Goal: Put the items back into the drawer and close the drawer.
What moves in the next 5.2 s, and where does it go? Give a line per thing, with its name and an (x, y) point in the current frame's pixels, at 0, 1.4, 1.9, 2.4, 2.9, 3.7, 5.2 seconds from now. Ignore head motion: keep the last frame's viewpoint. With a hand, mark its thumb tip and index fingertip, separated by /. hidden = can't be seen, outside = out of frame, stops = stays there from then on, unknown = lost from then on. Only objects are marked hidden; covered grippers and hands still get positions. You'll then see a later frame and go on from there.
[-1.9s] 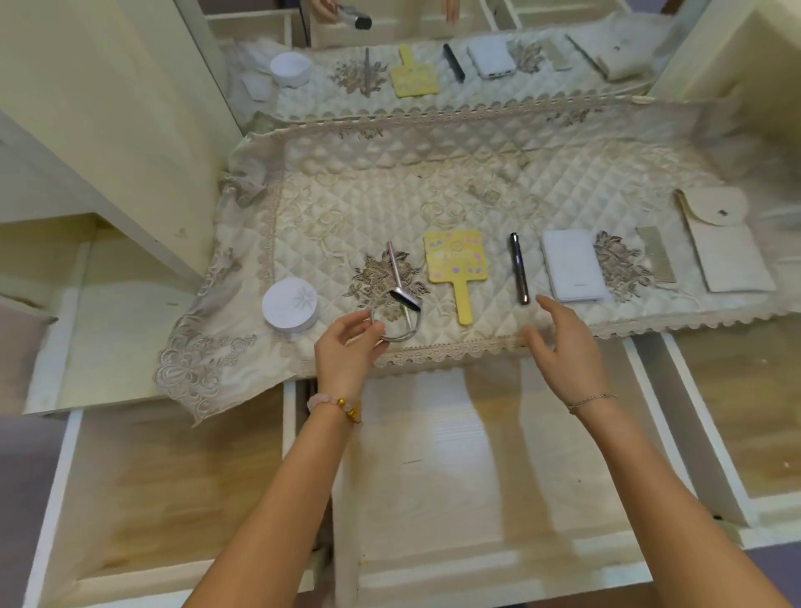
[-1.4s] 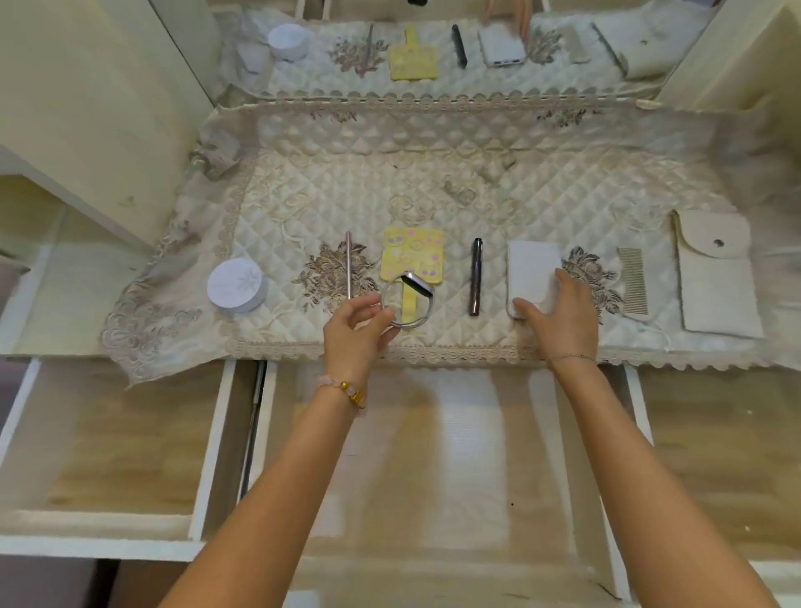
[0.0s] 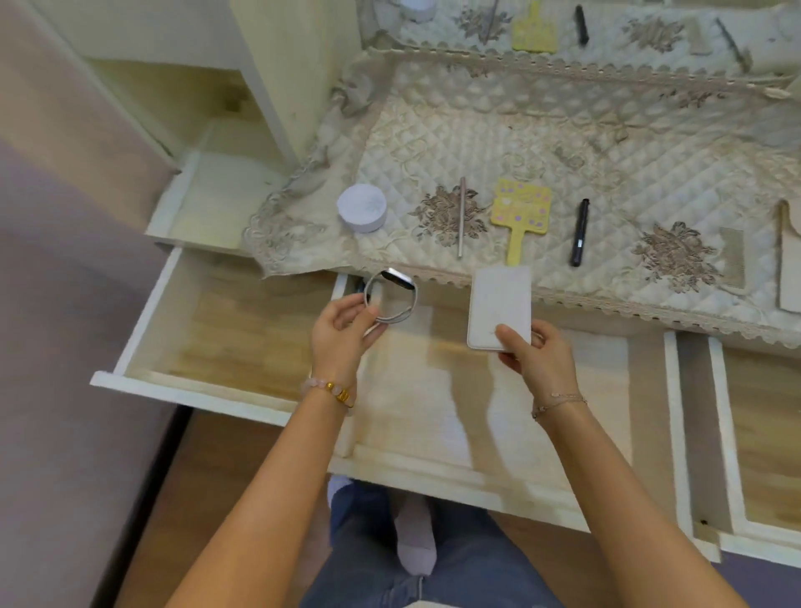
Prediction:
smartwatch with grey band: (390, 295) (219, 317) (240, 322) (237, 324) stops
white power bank: (499, 307) (277, 324) (292, 327) (294, 330) (284, 327) stops
left hand: (374, 307)/(367, 298) (204, 325)/(201, 319) (226, 330)/(223, 323) (222, 332)/(220, 325) (207, 326)/(212, 321) (164, 344)/(151, 313) (469, 332)/(451, 287)
right hand: (500, 327)/(509, 321) (280, 342)/(290, 336) (289, 346)/(303, 339) (295, 351)/(307, 344) (286, 337)/(303, 329) (245, 342)/(271, 301) (565, 352)/(605, 309)

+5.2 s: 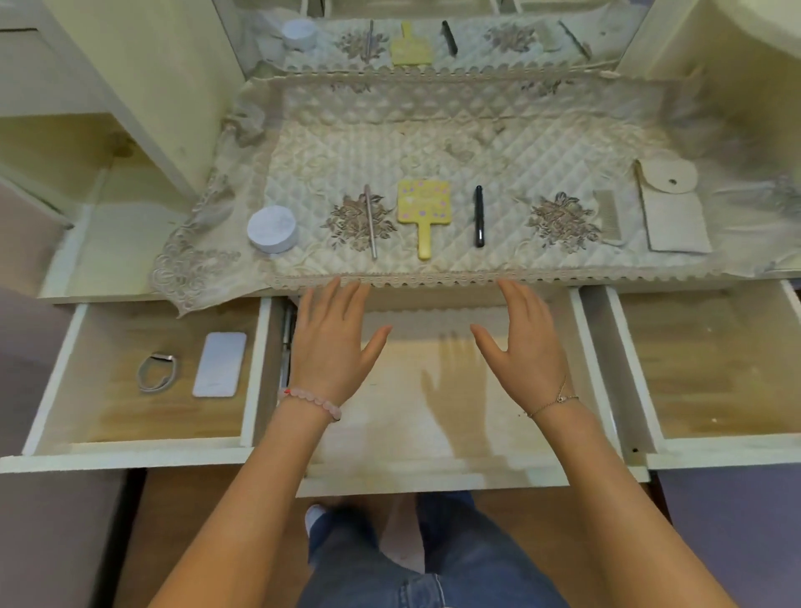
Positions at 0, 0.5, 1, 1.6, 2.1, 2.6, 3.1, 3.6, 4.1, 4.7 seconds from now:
thin silver makeup pencil: (370, 222) (370, 222) (370, 222) (371, 214) (377, 218) (380, 302) (371, 353) (360, 364) (362, 370) (386, 391)
black makeup pen: (479, 216) (479, 216) (479, 216) (480, 211) (485, 222) (475, 308) (438, 363) (408, 368) (403, 372) (405, 382)
left hand: (386, 323)/(362, 285) (458, 294)/(435, 262) (429, 269)/(409, 241) (384, 240)/(370, 238) (371, 246)/(370, 247) (374, 339)/(374, 336) (368, 385)/(368, 384) (355, 399)/(356, 394) (359, 402)/(357, 402) (366, 382)/(358, 366)
right hand: (474, 322)/(501, 276) (524, 300)/(543, 262) (506, 279)/(524, 245) (469, 235)/(486, 235) (484, 248)/(492, 250) (475, 339)/(484, 340) (437, 389)/(446, 391) (405, 395)/(414, 395) (402, 402)/(411, 397) (432, 375)/(440, 351)

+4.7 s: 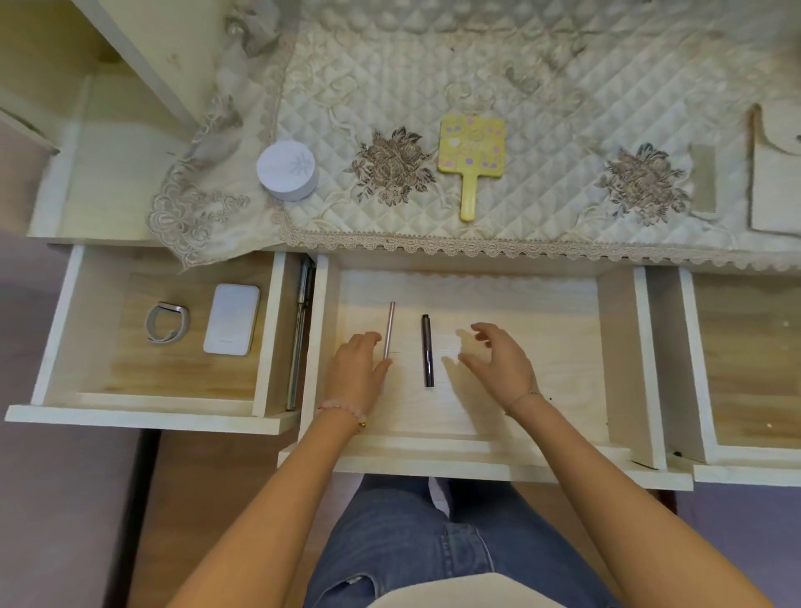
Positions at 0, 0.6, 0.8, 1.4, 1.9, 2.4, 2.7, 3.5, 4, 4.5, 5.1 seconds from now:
cream pouch with snap flap: (777, 169) (777, 169) (777, 169) (777, 169) (777, 169) (786, 171) (789, 176) (658, 268) (454, 266) (422, 253) (443, 255)
left hand: (387, 356)/(378, 336) (474, 323)/(458, 275) (530, 318)/(508, 265) (755, 318)/(701, 270) (761, 269)/(710, 231) (730, 273)/(689, 239) (719, 277)/(680, 241) (581, 332)/(543, 298) (371, 316)/(346, 285) (275, 200)/(235, 172) (317, 189)/(275, 162)
right hand: (460, 354)/(471, 328) (549, 330)/(583, 280) (615, 331)/(663, 279) outside outside (776, 213)/outside (785, 222)/(798, 218) (670, 317)/(682, 293) (464, 313)/(479, 291) (427, 298)/(445, 281) (446, 302)/(461, 286)

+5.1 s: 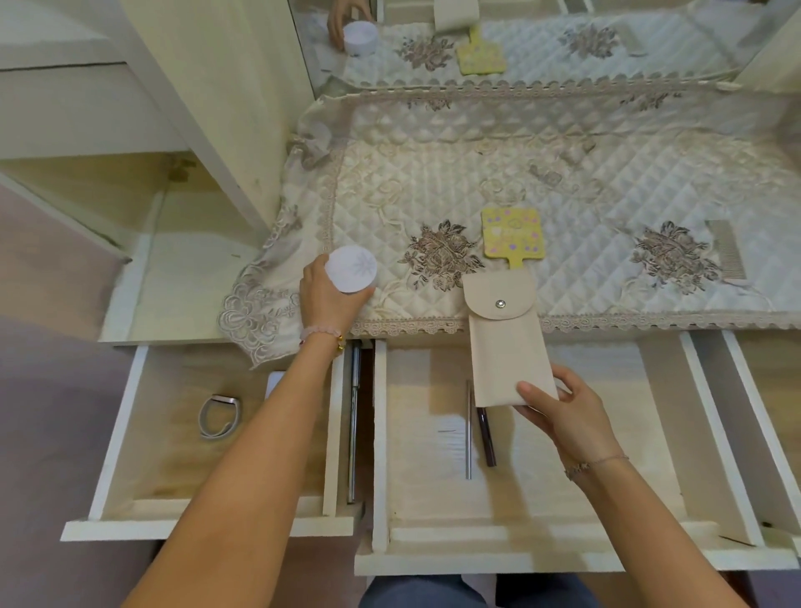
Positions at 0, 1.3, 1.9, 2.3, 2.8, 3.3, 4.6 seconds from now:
cream pouch with snap flap: (508, 337) (632, 423) (607, 406) (603, 406) (613, 411) stops
round white jar: (350, 270) (560, 432) (547, 419) stops
left hand: (377, 281)/(335, 258) (586, 447)/(558, 417) (570, 429)/(538, 404) (567, 439)/(517, 399) (551, 432)/(529, 381) (597, 431)/(566, 376) (549, 307)/(521, 285)
right hand: (518, 384)/(528, 365) (654, 463)/(658, 442) (622, 449)/(629, 435) (620, 447)/(630, 428) (657, 410)/(671, 367) (699, 423)/(718, 372) (678, 336)/(695, 289)

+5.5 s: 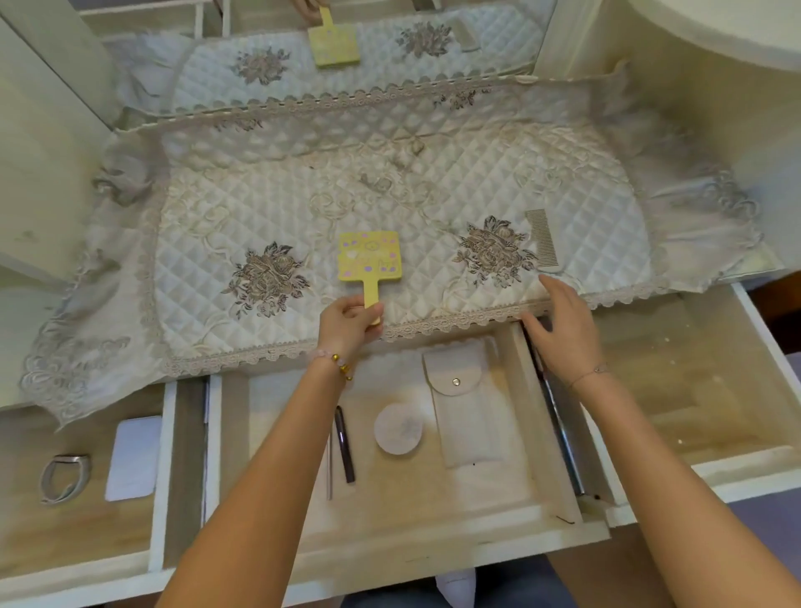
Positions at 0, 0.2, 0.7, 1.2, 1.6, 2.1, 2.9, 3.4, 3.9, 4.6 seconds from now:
yellow hand mirror: (370, 261) (410, 260) (455, 284) (509, 298) (577, 353) (624, 370) (607, 368) (598, 370) (610, 370) (610, 370)
cream comb: (543, 239) (543, 239) (548, 236) (605, 279) (685, 359) (710, 371) (662, 375) (661, 377) (672, 377) (672, 377)
left hand: (381, 308)/(371, 304) (420, 312)/(410, 308) (477, 339)/(466, 334) (533, 356)/(521, 352) (591, 413)/(581, 405) (632, 420)/(629, 414) (636, 414)/(627, 409) (628, 426)/(614, 415) (665, 395)/(641, 378) (706, 392)/(675, 367)
right hand: (523, 311)/(540, 276) (553, 287)/(574, 259) (544, 258)/(564, 250) (610, 310)/(608, 305) (691, 395)/(689, 387) (722, 407)/(714, 395) (687, 406)/(674, 399) (698, 410)/(686, 401) (739, 376)/(730, 348) (784, 377)/(777, 335)

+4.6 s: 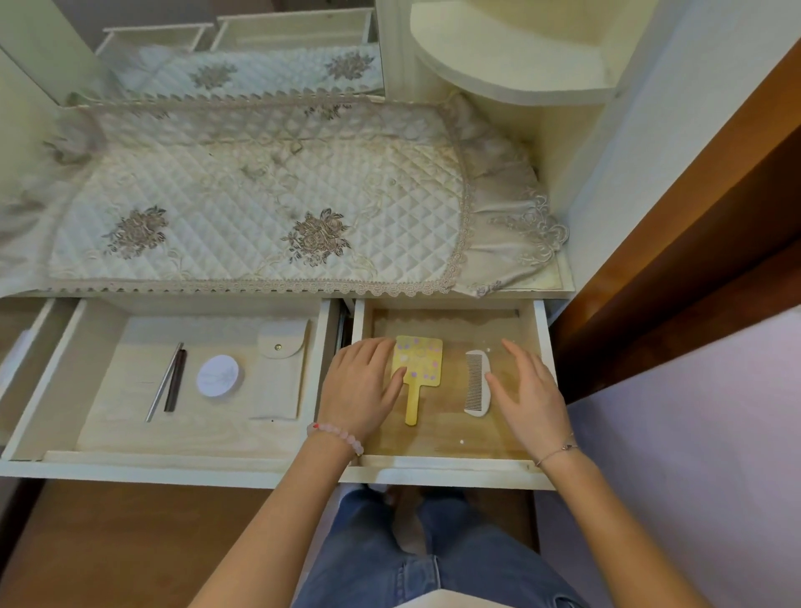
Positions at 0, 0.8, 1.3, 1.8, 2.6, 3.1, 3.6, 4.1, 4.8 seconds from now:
small cream drawer with wooden bottom: (451, 382) (451, 382) (451, 382) (446, 394) (452, 347) (447, 328) (464, 314) stops
left hand: (402, 367)/(392, 344) (347, 364)/(352, 340) (369, 404)/(381, 376) (373, 407)/(383, 384) (398, 294)/(405, 266) (392, 285)/(404, 259) (392, 286)/(404, 259) (390, 285)/(401, 261) (265, 355)/(266, 332)
right hand: (488, 371)/(503, 336) (438, 425)/(474, 407) (437, 473)/(464, 463) (487, 491)/(476, 471) (497, 413)/(468, 392) (492, 364)/(465, 346) (488, 323)/(461, 305) (477, 322)/(460, 313) (320, 342)/(340, 305)

